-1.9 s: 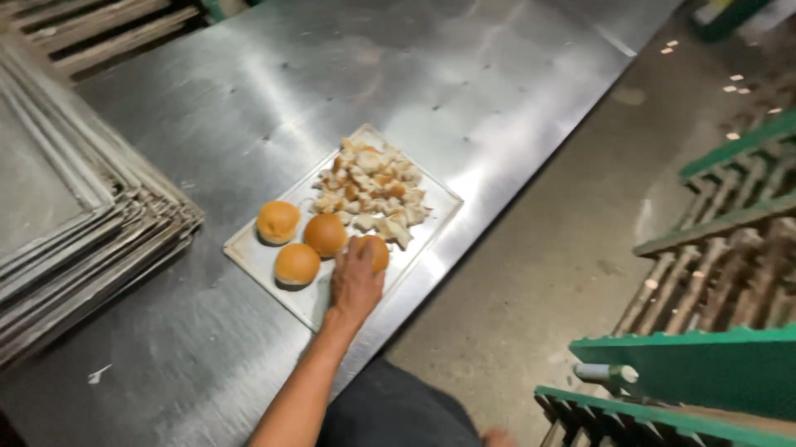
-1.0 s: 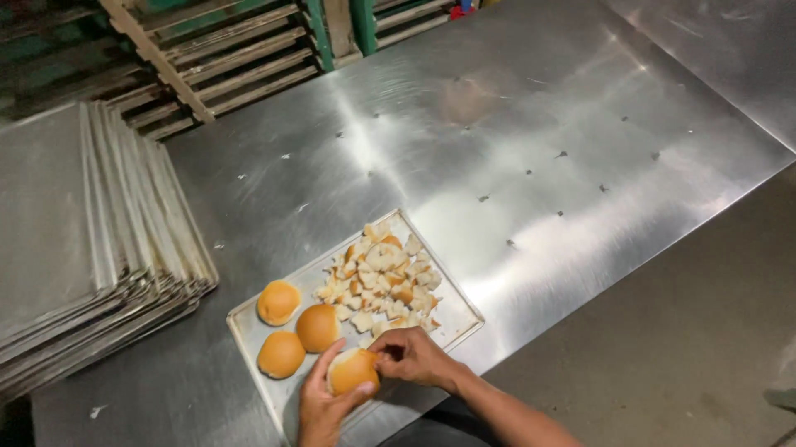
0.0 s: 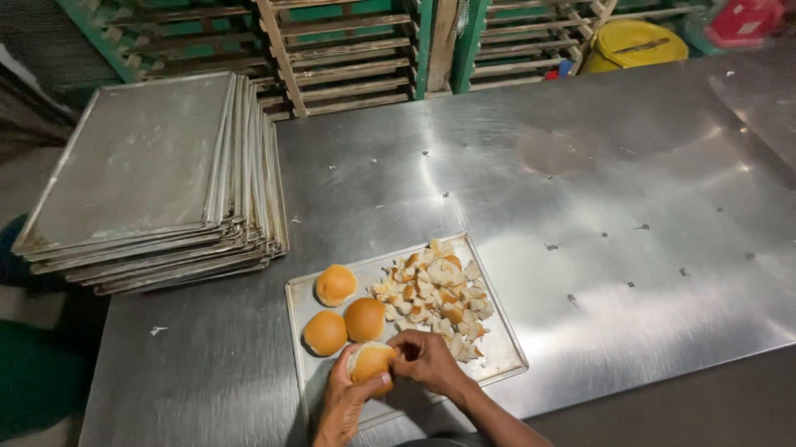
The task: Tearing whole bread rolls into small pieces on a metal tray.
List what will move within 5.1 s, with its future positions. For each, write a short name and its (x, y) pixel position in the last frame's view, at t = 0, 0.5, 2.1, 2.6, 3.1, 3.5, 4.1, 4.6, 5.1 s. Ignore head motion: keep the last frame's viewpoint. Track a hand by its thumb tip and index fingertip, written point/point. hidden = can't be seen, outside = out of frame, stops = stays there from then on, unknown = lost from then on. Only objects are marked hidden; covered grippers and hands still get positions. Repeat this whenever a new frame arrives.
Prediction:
golden bread roll: (372, 366) (354, 366) hidden (393, 361) (368, 354) (344, 364) (352, 370) (368, 373) (391, 378)
left hand: (385, 377)/(372, 348) (359, 376)/(360, 343) unknown
right hand: (389, 361)/(386, 353) (412, 344)/(402, 328) (434, 343)/(423, 330) (417, 365)/(426, 363) (392, 373)/(391, 351) (366, 375)/(366, 364) (366, 377)/(369, 360) (384, 370)/(386, 364) (425, 350)/(415, 333)

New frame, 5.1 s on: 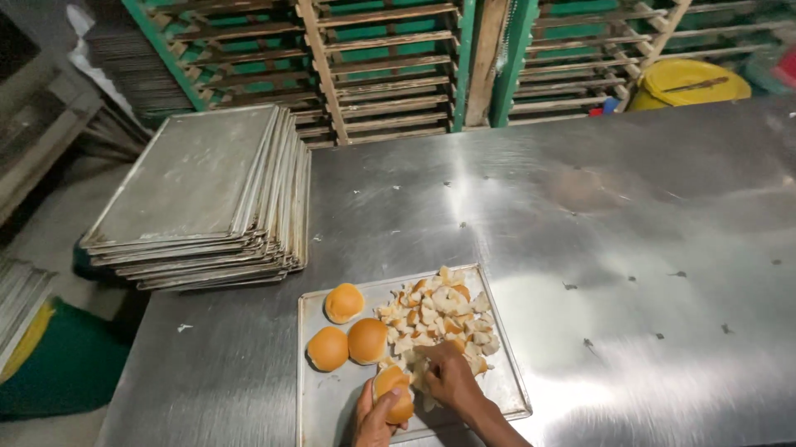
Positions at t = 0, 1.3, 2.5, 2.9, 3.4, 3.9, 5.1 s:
golden bread roll: (393, 394) (403, 401) (341, 391) (352, 386) (353, 397) (372, 385) (405, 398)
left hand: (393, 388)/(393, 374) (412, 397)/(408, 383) (352, 400)/(356, 382) (359, 396)/(363, 376) (356, 400)/(364, 381) (386, 394)/(384, 376) (416, 406)/(408, 388)
right hand: (428, 369)/(420, 350) (428, 370)/(418, 363) (367, 377)/(368, 376) (369, 390)/(373, 369) (384, 384)/(382, 379) (385, 386)/(381, 366) (421, 392)/(418, 384)

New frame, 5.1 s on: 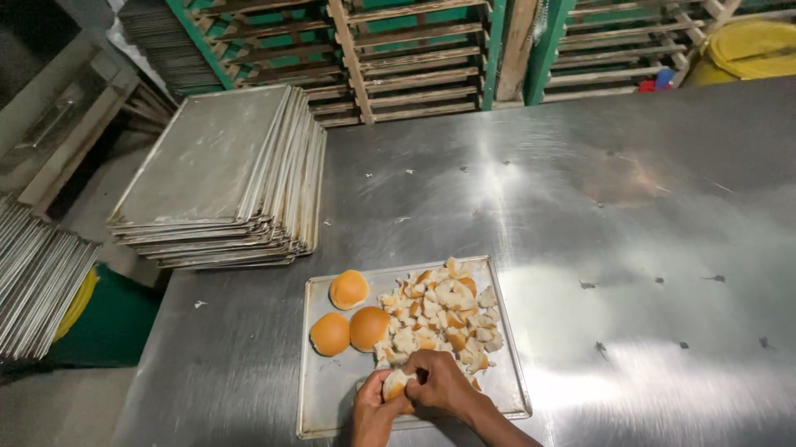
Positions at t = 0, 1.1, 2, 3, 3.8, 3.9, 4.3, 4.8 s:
golden bread roll: (397, 386) (384, 368) (387, 363) (354, 369) (368, 383) (368, 375) (390, 370) hidden
left hand: (408, 394)/(402, 376) (393, 376)/(381, 355) (394, 369)/(387, 344) (359, 371)/(363, 360) (369, 386)/(377, 370) (367, 380)/(373, 361) (395, 373)/(402, 364) (419, 371)/(410, 354)
right hand: (411, 383)/(409, 374) (428, 352)/(419, 330) (418, 362)/(410, 341) (369, 371)/(372, 367) (410, 376)/(411, 365) (404, 370)/(407, 344) (391, 378)/(389, 361) (444, 368)/(435, 338)

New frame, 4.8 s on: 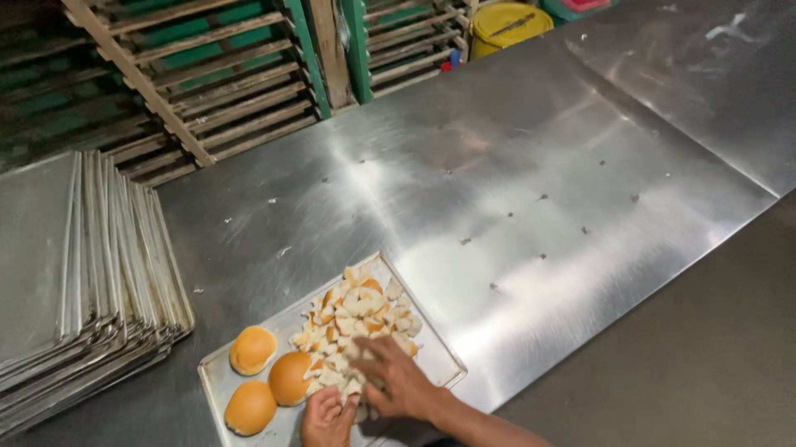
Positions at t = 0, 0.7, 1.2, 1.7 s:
darker golden bread roll: (291, 377) (291, 377) (292, 359) (293, 371)
left hand: (353, 400)/(337, 387) (342, 422)/(335, 405) (304, 375)/(276, 339) (308, 386)/(279, 360)
right hand: (372, 387)/(352, 363) (371, 349)/(354, 339) (380, 353)/(361, 342) (328, 370)/(316, 349)

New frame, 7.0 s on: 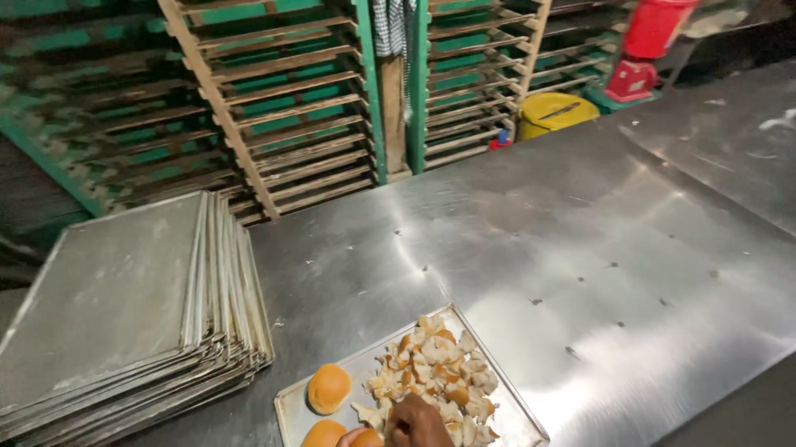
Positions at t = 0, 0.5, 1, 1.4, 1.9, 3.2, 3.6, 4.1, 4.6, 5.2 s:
right hand: (397, 431)/(397, 423) (389, 437)/(389, 438) outside/(382, 442) (396, 432)/(390, 429) outside/(389, 437) (406, 445)/(398, 424) (396, 443)/(393, 437) (406, 442)/(392, 425) (413, 434)/(406, 427) (417, 433)/(416, 430)

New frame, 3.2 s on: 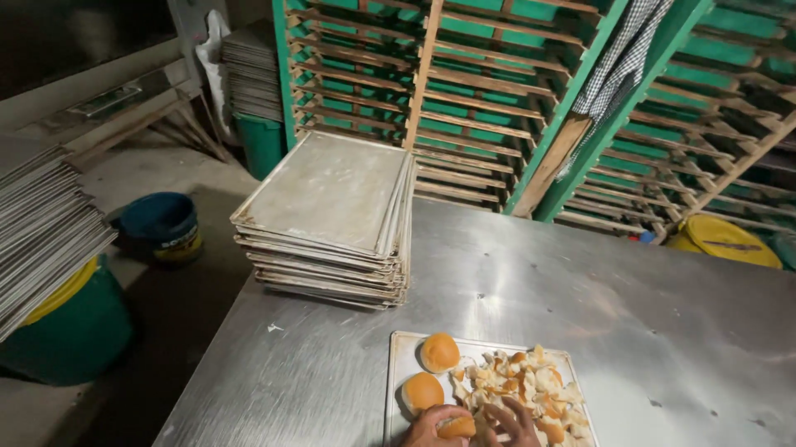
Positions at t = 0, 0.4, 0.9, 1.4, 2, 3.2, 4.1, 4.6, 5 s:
darker golden bread roll: (456, 427) (460, 428) (468, 425) (466, 429) (489, 431) (446, 404) (435, 422) hidden hidden
left hand: (464, 442)/(468, 419) (473, 437)/(465, 419) (470, 429)/(463, 405) (475, 438)/(470, 422) (493, 437)/(480, 423) (458, 412)/(446, 407) (435, 427)/(437, 419) unknown
right hand: (488, 426)/(488, 405) (483, 418)/(480, 412) (493, 422)/(486, 401) (508, 417)/(503, 408) (506, 421)/(505, 418) (463, 425)/(459, 395) (452, 431)/(456, 425) unknown

